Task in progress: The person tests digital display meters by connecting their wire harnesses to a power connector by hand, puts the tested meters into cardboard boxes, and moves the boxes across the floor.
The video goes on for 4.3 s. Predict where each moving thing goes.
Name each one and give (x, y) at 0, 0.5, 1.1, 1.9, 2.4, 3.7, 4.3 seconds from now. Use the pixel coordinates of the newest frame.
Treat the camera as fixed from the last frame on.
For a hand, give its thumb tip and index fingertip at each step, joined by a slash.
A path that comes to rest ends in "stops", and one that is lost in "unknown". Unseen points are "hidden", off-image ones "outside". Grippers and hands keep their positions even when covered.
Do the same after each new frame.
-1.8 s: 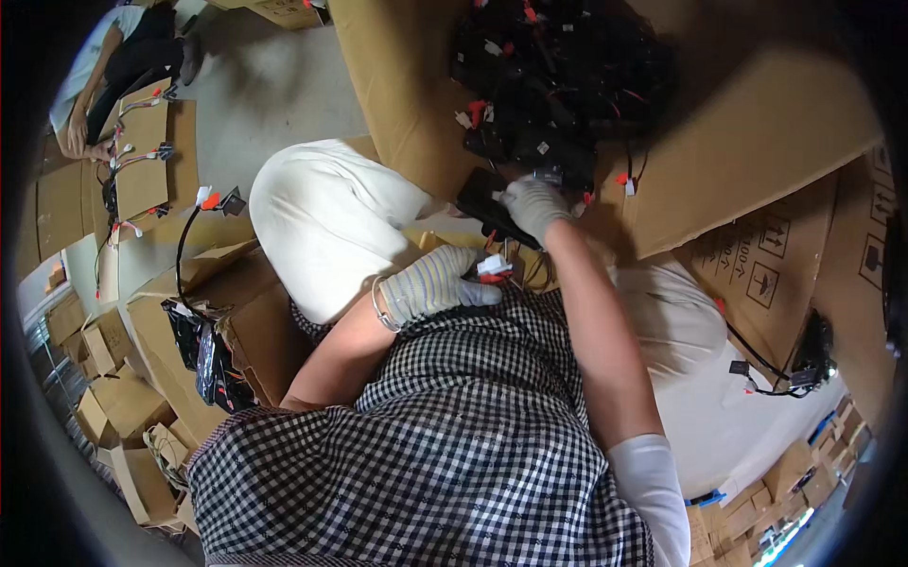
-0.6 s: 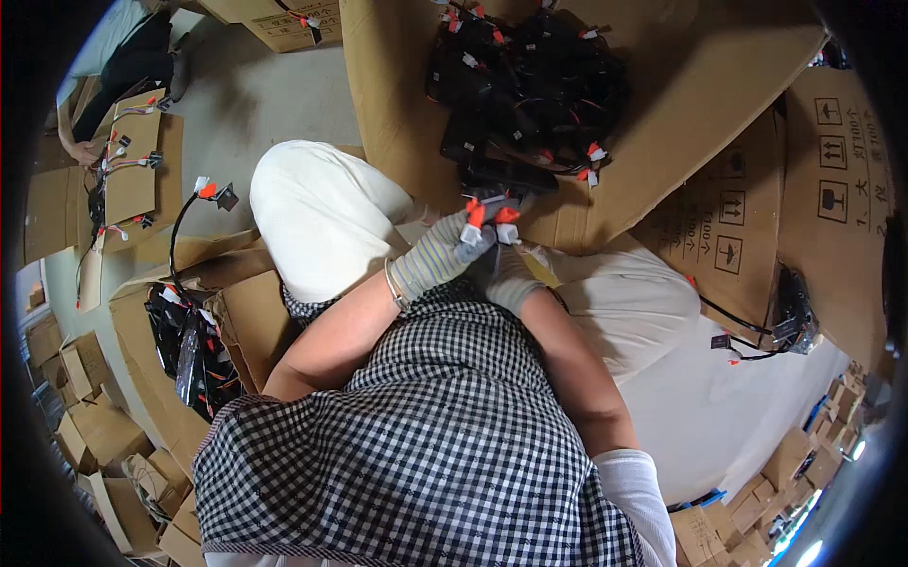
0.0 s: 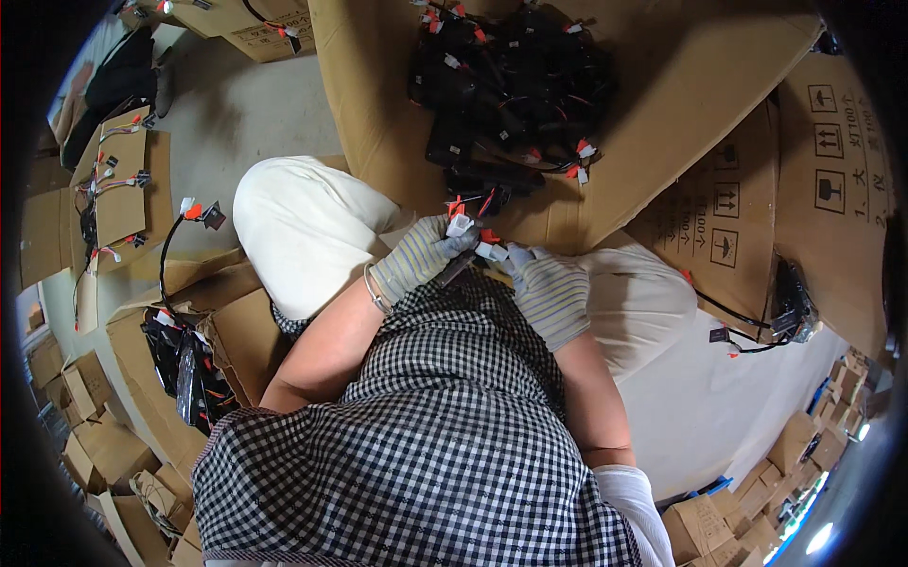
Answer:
white power connector with colored wires: (499, 254) (482, 286) (488, 291) (608, 103) (556, 152) (512, 217) (502, 264)
left hand: (474, 234)/(482, 239) (474, 270)/(463, 263) (473, 290)/(464, 281) (496, 288)/(498, 285) (504, 296)/(492, 306) (470, 229)/(478, 199) (452, 284)/(454, 255)
right hand: (513, 263)/(517, 254) (493, 291)/(501, 289) (498, 285)/(507, 288) (601, 101)/(593, 106) (559, 145)/(552, 147) (519, 224)/(510, 236) (486, 284)/(479, 283)

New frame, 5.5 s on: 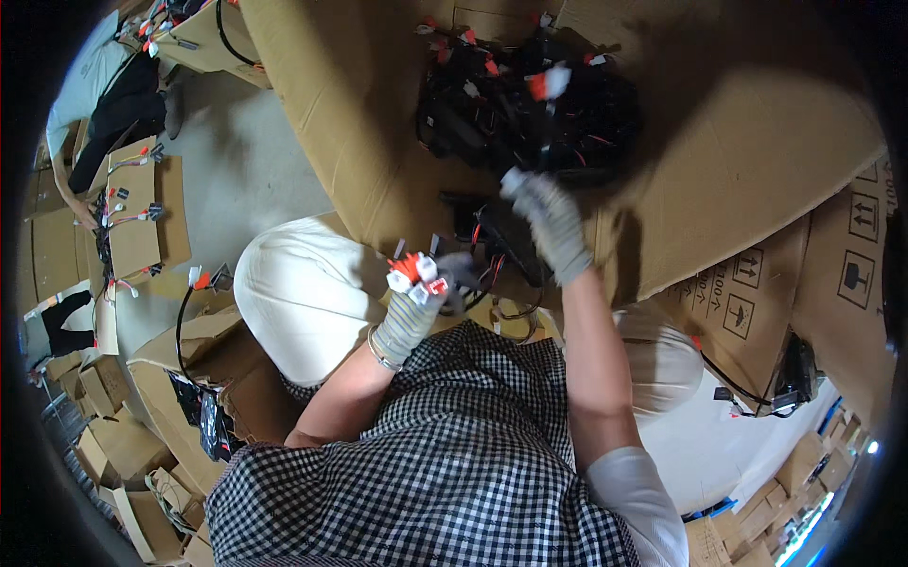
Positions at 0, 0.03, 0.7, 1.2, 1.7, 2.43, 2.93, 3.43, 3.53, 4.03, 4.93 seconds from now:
white power connector with colored wires: (512, 181) (495, 206) (501, 289) (502, 299) (489, 305) (518, 287) (473, 280) (541, 140) (513, 128) (480, 293) hidden
left hand: (442, 288)/(443, 281) (437, 283)/(438, 275) (446, 278)/(459, 253) (426, 272)/(455, 264) (460, 301)/(467, 277) (443, 337)/(439, 336) (453, 351)/(448, 342) (461, 328)/(477, 315) (466, 324)/(482, 310) (430, 282)/(441, 261) (447, 302)/(453, 293)
right hand: (519, 191)/(516, 189) (506, 211)/(504, 207) (515, 294)/(498, 307) (512, 301)/(493, 308) (509, 307)/(492, 308) (507, 285)/(510, 284) (471, 308)/(468, 280) (540, 153)/(539, 146) (506, 140)/(513, 134) (488, 302)/(494, 297) (485, 330)/(493, 322)

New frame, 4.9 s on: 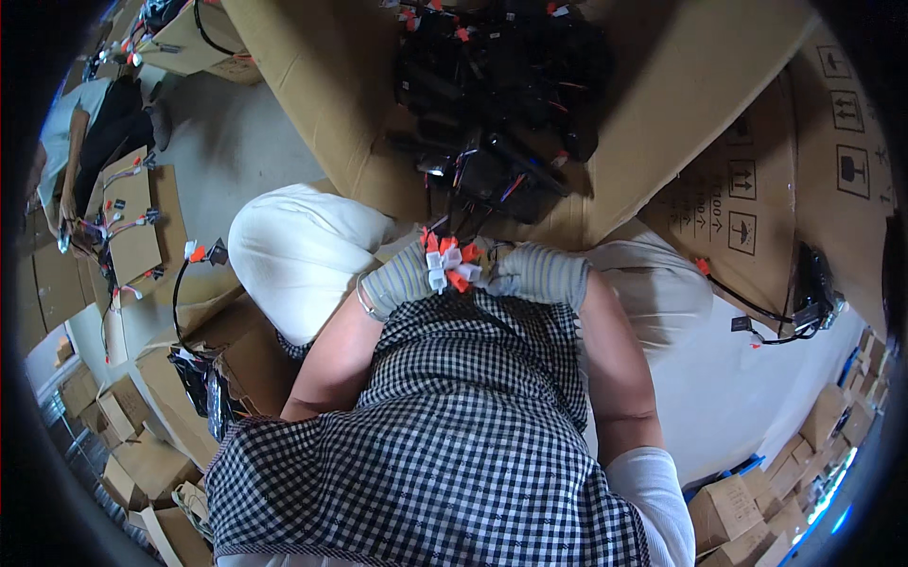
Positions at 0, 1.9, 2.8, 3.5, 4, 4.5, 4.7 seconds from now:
bunch of black display meters with wire harnesses: (480, 181) (474, 174) (469, 182) (498, 191) (471, 195) (149, 405) (171, 288)
white power connector with colored wires: hidden (513, 236) (486, 222) (471, 253) (502, 244) (503, 233) (504, 228)
left hand: (441, 258)/(447, 249) (456, 243)/(460, 223) (441, 201)/(450, 189) (430, 222)/(442, 213) (425, 167)/(425, 159) (73, 273)/(81, 251) (107, 350)/(106, 370)
right hand: (482, 282)/(492, 276) (515, 241)/(522, 237) (500, 225)/(483, 248) (485, 262)/(476, 281) (511, 248)/(492, 265) (510, 237)/(501, 254) (508, 230)/(500, 248)

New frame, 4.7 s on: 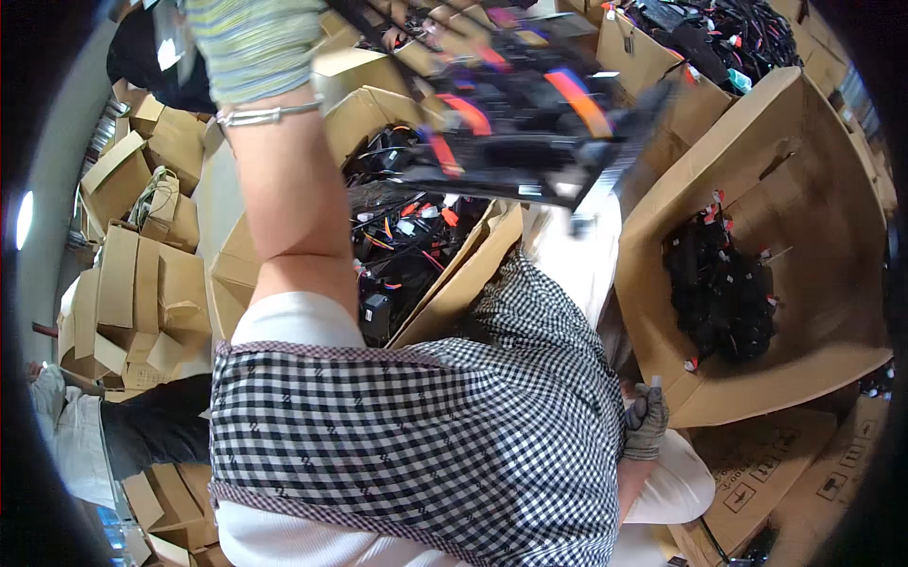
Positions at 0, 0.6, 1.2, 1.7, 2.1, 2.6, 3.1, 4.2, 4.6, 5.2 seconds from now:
bunch of black display meters with wire harnesses: (511, 120) (401, 207) (405, 109) hidden hidden hidden hidden hidden hidden hidden
white power connector with colored wires: (655, 383) (683, 385) (691, 317) (618, 352) hidden hidden hidden hidden hidden hidden
large open cardboard box of black meters: (745, 262) (745, 262) (792, 246) (813, 221) (784, 210) (759, 210) (781, 218) hidden hidden hidden
left hand: (338, 46)/(321, 50) (408, 157)/(402, 149) (707, 69)/(694, 29) (755, 46)/(744, 34) (760, 51)/(748, 41) (654, 94)/(631, 80) (692, 102)/(666, 95) unknown
right hand: (656, 387)/(638, 390) (688, 393)/(665, 397) (693, 330)/(684, 320) (621, 350)/(608, 355) (566, 345)/(556, 349) (678, 397)/(663, 394) (698, 426)/(690, 438) (872, 337)/(871, 335) unknown

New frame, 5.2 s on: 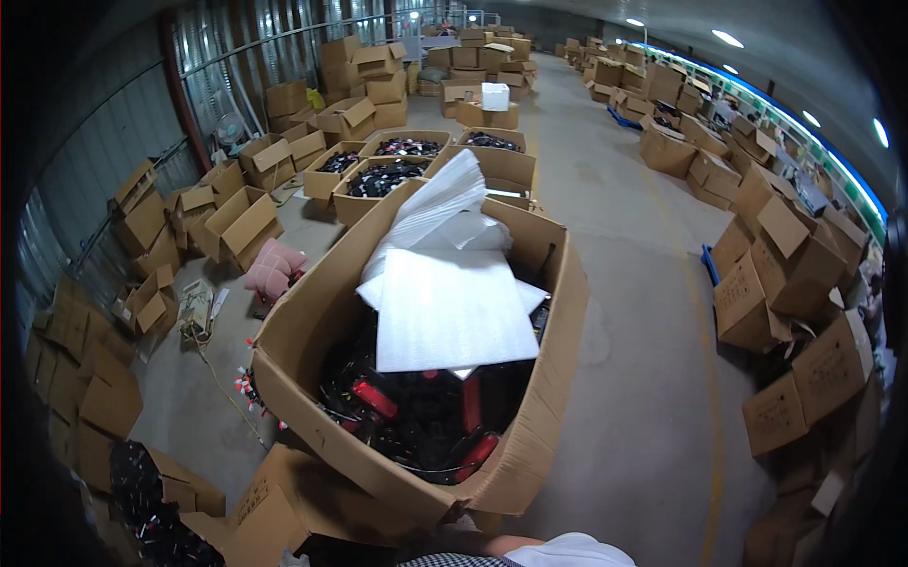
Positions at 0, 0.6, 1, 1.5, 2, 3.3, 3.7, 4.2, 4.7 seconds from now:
large open cardboard box of black meters: (298, 517) (302, 511) (302, 511) (302, 511) (313, 531) (460, 545) stops
left hand: (306, 550)/(294, 548) (320, 526)/(306, 526) (297, 528)/(282, 530) (266, 481)/(250, 471) (262, 479)/(259, 464) (443, 478)/(430, 462) (423, 488)/(404, 475) stops

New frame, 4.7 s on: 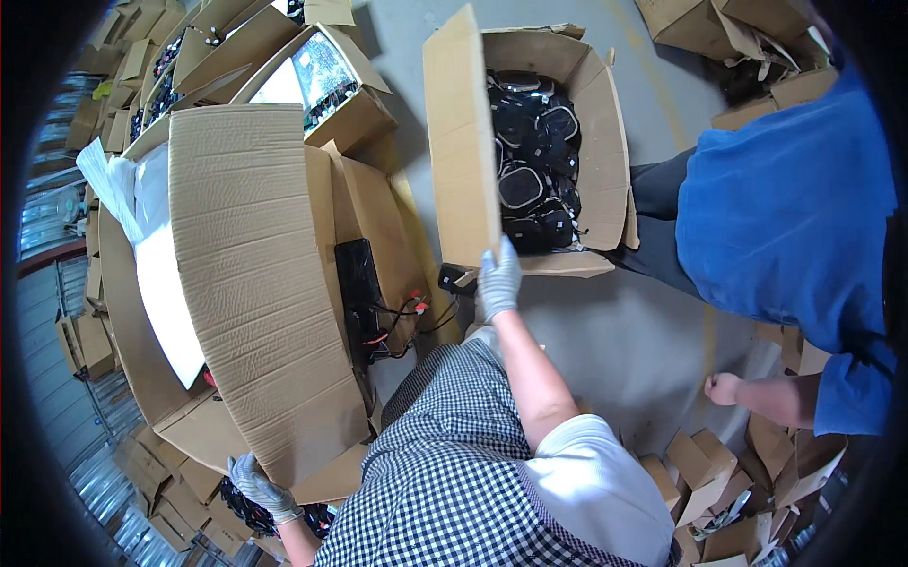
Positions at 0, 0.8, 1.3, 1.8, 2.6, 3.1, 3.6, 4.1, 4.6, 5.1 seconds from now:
cardboard box of rounded black meters: (532, 156) (513, 157) (514, 160) (510, 161) (487, 245) stops
black display meter with cable: (455, 279) (455, 279) (455, 279) (455, 279) (455, 279) (455, 279) (465, 291) (471, 327) (517, 342) (350, 271)
left hand: (255, 472)/(255, 456) (263, 465)/(255, 456) (259, 461)/(260, 467) (258, 460)/(258, 458) (289, 497)/(268, 486) (412, 488)/(412, 483) (451, 422)/(453, 416) (459, 414)/(460, 408) (430, 455)/(430, 450) (406, 478)/(406, 474)
right hand: (489, 252)/(507, 235) (365, 274)/(348, 256) (397, 275)/(386, 256) (448, 293)/(447, 285) (508, 382)/(511, 373) (449, 369)/(451, 360) (468, 324)/(470, 314) (472, 332)/(480, 324) (511, 327)/(520, 329) (210, 412)/(209, 347)

